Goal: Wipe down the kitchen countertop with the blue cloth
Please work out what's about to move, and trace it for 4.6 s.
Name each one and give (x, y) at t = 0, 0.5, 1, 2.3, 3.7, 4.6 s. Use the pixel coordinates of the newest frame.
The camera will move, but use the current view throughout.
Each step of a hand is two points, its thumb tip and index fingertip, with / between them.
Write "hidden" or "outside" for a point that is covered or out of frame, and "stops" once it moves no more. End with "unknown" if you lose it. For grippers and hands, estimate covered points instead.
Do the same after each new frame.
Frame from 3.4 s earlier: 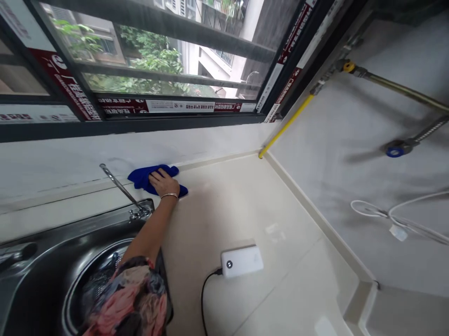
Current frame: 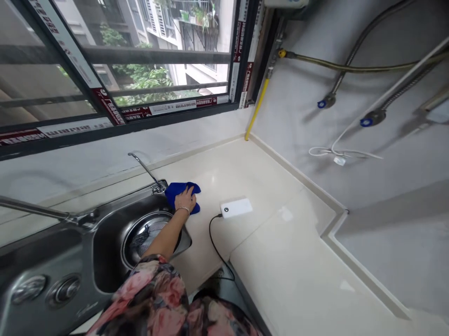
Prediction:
blue cleaning cloth: (182, 196) (189, 218) (192, 234) (283, 258) (352, 279) (300, 289)
left hand: (193, 195)/(192, 187) (198, 222)/(204, 213) (198, 244)/(204, 238) (275, 229)/(283, 236) (335, 248)/(339, 240) (257, 264)/(261, 265)

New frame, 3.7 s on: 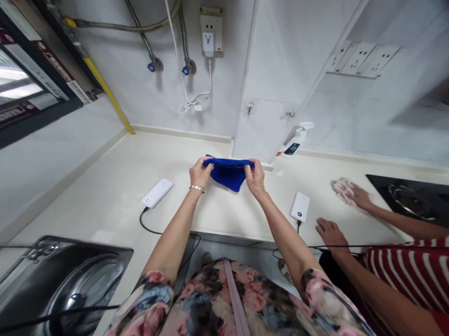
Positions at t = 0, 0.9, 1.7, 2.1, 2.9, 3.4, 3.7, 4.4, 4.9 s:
blue cleaning cloth: (229, 172) (229, 203) (234, 213) (224, 175) (256, 211) (262, 185) (237, 180) (220, 154) (219, 158)
left hand: (213, 163)/(212, 158) (197, 216)/(201, 213) (196, 210)/(200, 207) (197, 210)/(199, 209) stops
right hand: (247, 163)/(247, 160) (212, 208)/(213, 194) (222, 213)/(224, 199) (213, 175)/(212, 168) (248, 212)/(246, 201) (248, 173)/(256, 169) (222, 178)/(228, 169) (212, 151)/(220, 145) (212, 156)/(219, 149)

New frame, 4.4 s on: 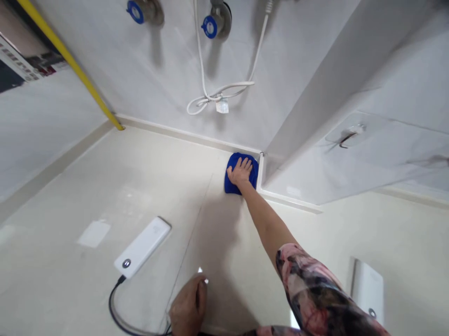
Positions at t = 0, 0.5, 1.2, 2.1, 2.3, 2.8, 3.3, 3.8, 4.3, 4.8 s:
blue cleaning cloth: (241, 174) (240, 180) (271, 270) (246, 187) (243, 175) (217, 219) (254, 302) (220, 235) (202, 183) (230, 184)
right hand: (230, 168)/(242, 159) (230, 176)/(241, 167) (246, 258)/(250, 237) unknown

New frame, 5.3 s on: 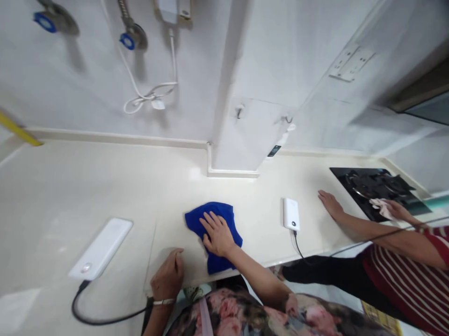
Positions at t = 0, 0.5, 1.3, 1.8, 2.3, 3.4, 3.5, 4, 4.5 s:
blue cleaning cloth: (215, 233) (257, 199) (226, 210) (251, 196) (230, 197) (233, 187) (233, 188) (224, 183) (225, 184)
right hand: (204, 234)/(200, 218) (250, 188)/(258, 182) (214, 215)/(208, 204) (243, 185)/(251, 181) (229, 185)/(224, 185) (220, 180)/(218, 178) (219, 181)/(217, 179) (213, 184)/(207, 178) (216, 190)/(208, 184)

